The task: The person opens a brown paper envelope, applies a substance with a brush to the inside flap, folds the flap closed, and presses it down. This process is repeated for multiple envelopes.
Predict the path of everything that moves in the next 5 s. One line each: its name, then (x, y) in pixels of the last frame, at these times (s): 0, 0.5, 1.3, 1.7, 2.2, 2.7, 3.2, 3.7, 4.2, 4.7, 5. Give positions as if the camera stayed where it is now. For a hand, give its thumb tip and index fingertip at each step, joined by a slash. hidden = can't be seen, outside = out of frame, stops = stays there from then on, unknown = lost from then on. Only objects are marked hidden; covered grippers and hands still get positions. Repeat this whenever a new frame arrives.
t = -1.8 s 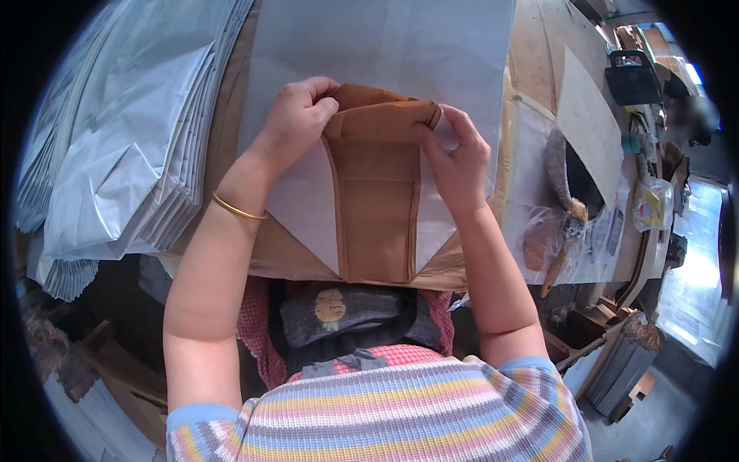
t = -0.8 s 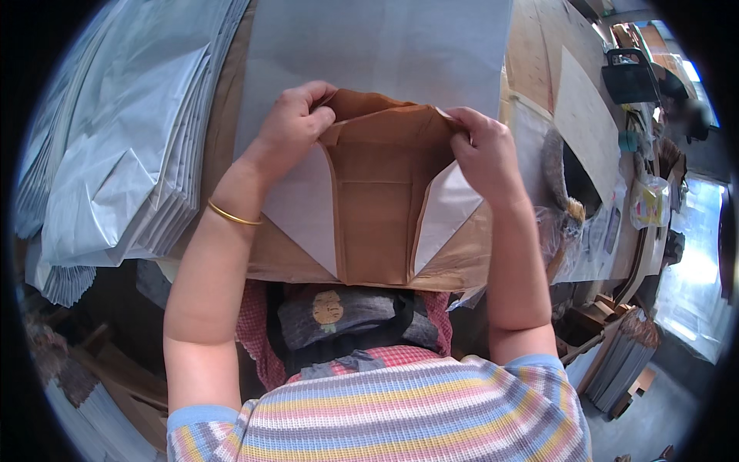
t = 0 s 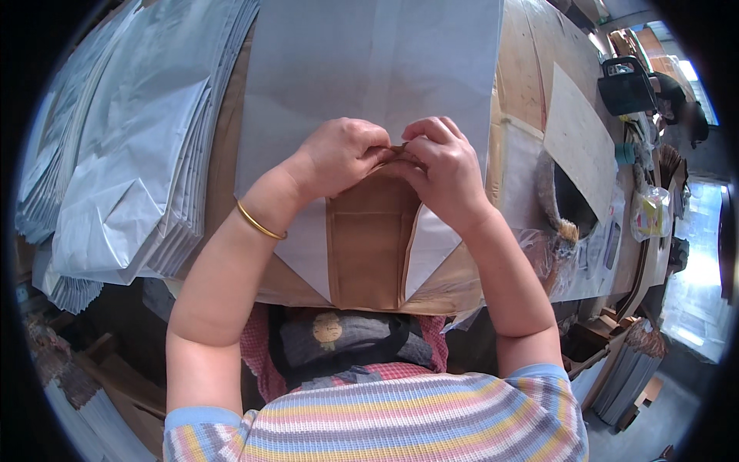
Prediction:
white paper bag with brown lining: (369, 127) (371, 131) (370, 143) (370, 146) (369, 134) (368, 134) (379, 129) (385, 118) (390, 105) (390, 103) (382, 106)
wooden-handled glue brush: (561, 256) (561, 256) (561, 256) (561, 256) (561, 256) (561, 256) (561, 256) (561, 256) (593, 238) (585, 231) (598, 224)
left hand: (389, 153)/(386, 154) (394, 159)/(391, 159) (375, 150)/(372, 146) (346, 137)/(340, 130) (342, 229)/(341, 221) (277, 224)/(292, 185) (308, 222)/(334, 187) (324, 197)/(315, 191) (298, 231)/(308, 195) (298, 239)/(297, 218) (306, 241)/(300, 222)
right hand: (403, 161)/(407, 153) (401, 167)/(416, 173) (415, 190)/(417, 188) (402, 243)/(403, 196) (408, 223)/(397, 187) (434, 232)/(426, 193) (425, 270)/(418, 252) (435, 217)/(429, 203) (581, 242)/(586, 233) (581, 232)/(577, 225) (618, 225)/(610, 221)

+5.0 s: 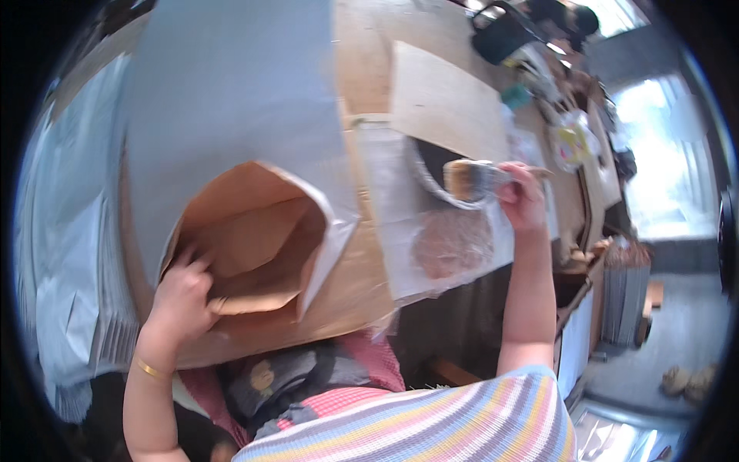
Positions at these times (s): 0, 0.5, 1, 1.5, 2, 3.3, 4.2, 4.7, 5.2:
white paper bag with brown lining: (237, 162) (227, 187) (237, 187) (236, 188) (227, 194) (236, 203) (233, 179) (236, 183) (237, 191)
wooden-handled glue brush: (491, 178) (247, 253) (292, 243) (325, 240) (280, 171) (259, 186) (275, 276) (286, 242) (303, 245)
left hand: (214, 304)/(204, 289) (219, 305)/(209, 297) (210, 258)/(209, 261) (209, 245)/(203, 243) (250, 260)/(248, 255) (218, 325)/(221, 320) (221, 250)/(218, 247) (212, 240)/(204, 241) (214, 232)/(203, 228)
right hand: (517, 169)/(506, 168) (255, 262)/(235, 249) (280, 236)/(284, 242) (314, 230)/(320, 232) (322, 173)/(290, 164) (300, 175)/(269, 171) (294, 311)/(280, 305) (275, 238)/(277, 237) (293, 239)/(299, 234)

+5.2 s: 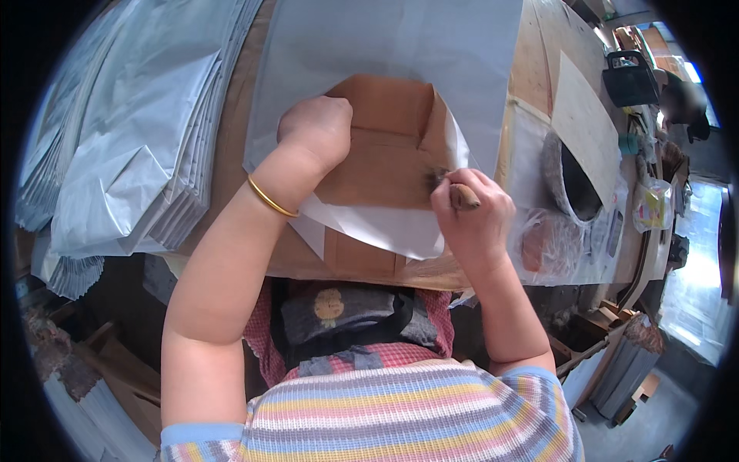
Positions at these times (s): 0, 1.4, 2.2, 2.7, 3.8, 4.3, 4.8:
white paper bag with brown lining: (381, 110) (383, 104) (383, 107) (379, 116) (385, 79) (395, 72) (390, 78)
wooden-handled glue brush: (450, 189) (406, 229) (340, 233) (419, 278) (361, 101) (394, 84) (563, 235)
left hand: (339, 141)/(327, 132) (329, 171)/(338, 125) (331, 152)/(338, 129) (326, 153)/(338, 130) (329, 166)/(326, 143) (328, 159)/(325, 140) (307, 161)/(311, 142)
right hand: (440, 180)/(446, 178) (419, 224)/(408, 217) (348, 257)/(333, 237) (417, 290)/(414, 275) (354, 95)/(362, 100) (387, 88)/(392, 83) (557, 261)/(561, 243)

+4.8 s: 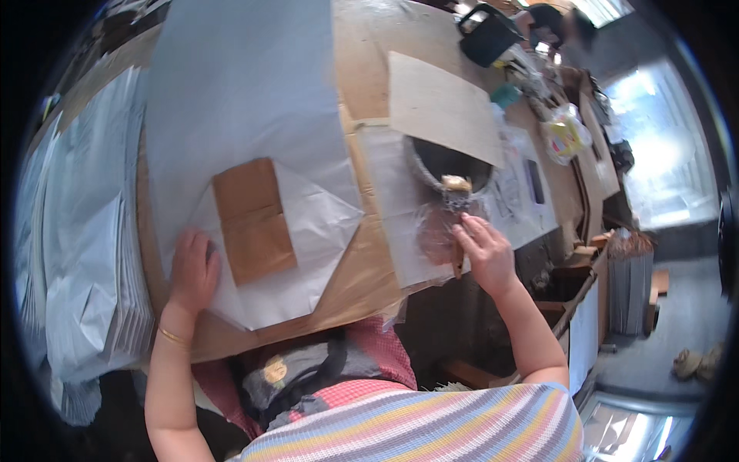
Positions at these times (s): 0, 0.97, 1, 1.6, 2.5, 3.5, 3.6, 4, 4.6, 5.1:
white paper bag with brown lining: (248, 162) (256, 183) (256, 185) (254, 191) (255, 180) (240, 122) (231, 116) (44, 212) (85, 244) (85, 244)
white paper bag with brown lining: hidden hidden hidden hidden (143, 195) (143, 195) (143, 195) (143, 195) (143, 195) (203, 190)
left hand: (212, 258)/(208, 241) (206, 257)/(209, 247) (206, 261)/(211, 248) (228, 313)/(236, 295) (228, 246)/(214, 257) (278, 242)/(270, 224) (246, 238)/(236, 225) (56, 322)/(49, 293) (183, 311)/(189, 283) (204, 245)/(196, 237)
right hand: (465, 242)/(457, 225) (327, 226)/(315, 219) (328, 229)/(310, 220) (342, 298)/(327, 274) (295, 229)/(320, 230) (320, 256)/(311, 236) (303, 259)/(292, 245) (290, 272)/(281, 267) (318, 223)/(312, 195) (303, 212)/(308, 192)

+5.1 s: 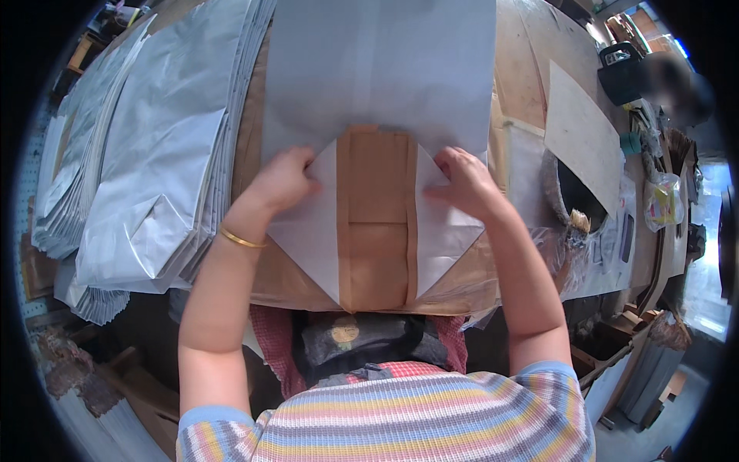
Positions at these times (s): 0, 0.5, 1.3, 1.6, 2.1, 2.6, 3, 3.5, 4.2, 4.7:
white paper bag with brown lining: (378, 139) (379, 142) (396, 160) (413, 170) (394, 159) (356, 172) (349, 175) (361, 149) (353, 159) (371, 172)
left hand: (315, 184)/(307, 173) (304, 200)/(308, 178) (329, 183)/(322, 150) (339, 172)/(325, 145) (310, 144)/(323, 128) (333, 152)/(345, 147) (335, 155)/(348, 149) (374, 160)/(376, 156) (358, 142)/(343, 139) (351, 233)/(348, 219)
right hand: (432, 187)/(442, 169) (451, 196)/(435, 178) (431, 176)/(428, 162) (431, 175)/(431, 159) (320, 195)/(327, 195) (401, 172)/(419, 148) (434, 172)/(428, 151) (422, 176)/(410, 166) (408, 252)/(403, 239) (418, 228)/(403, 193)

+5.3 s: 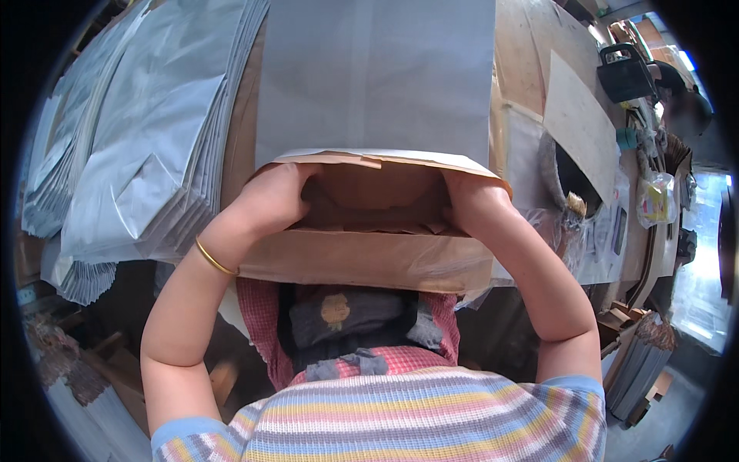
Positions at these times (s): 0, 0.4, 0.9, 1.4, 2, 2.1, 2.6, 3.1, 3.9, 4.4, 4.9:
white paper bag with brown lining: (375, 115) (378, 112) (378, 103) (385, 86) (380, 89) (376, 98) (372, 118) (373, 119) (375, 120) (371, 127) (377, 126)
wooden-handled glue brush: (570, 224) (570, 224) (570, 224) (584, 188) (599, 198) (604, 192) (377, 181) (422, 184) (452, 119) (419, 124) (414, 122)
left hand: (300, 199)/(322, 170) (308, 223)/(324, 193) (323, 182)/(314, 180) (312, 223)/(314, 186) (311, 227)/(309, 208) (314, 228)/(310, 206) (335, 222)/(318, 217) (324, 182)/(320, 182) (328, 173)/(332, 171) (319, 167)/(300, 131) (328, 166)/(299, 124)
right hand: (450, 206)/(442, 171) (430, 205)/(433, 204) (524, 240)/(518, 216) (578, 179)/(575, 181) (618, 200)/(610, 195) (630, 201)/(620, 193) (383, 197)/(370, 179) (413, 179)/(412, 184) (490, 144)/(475, 124) (460, 134)/(433, 118) (454, 133)/(428, 117)

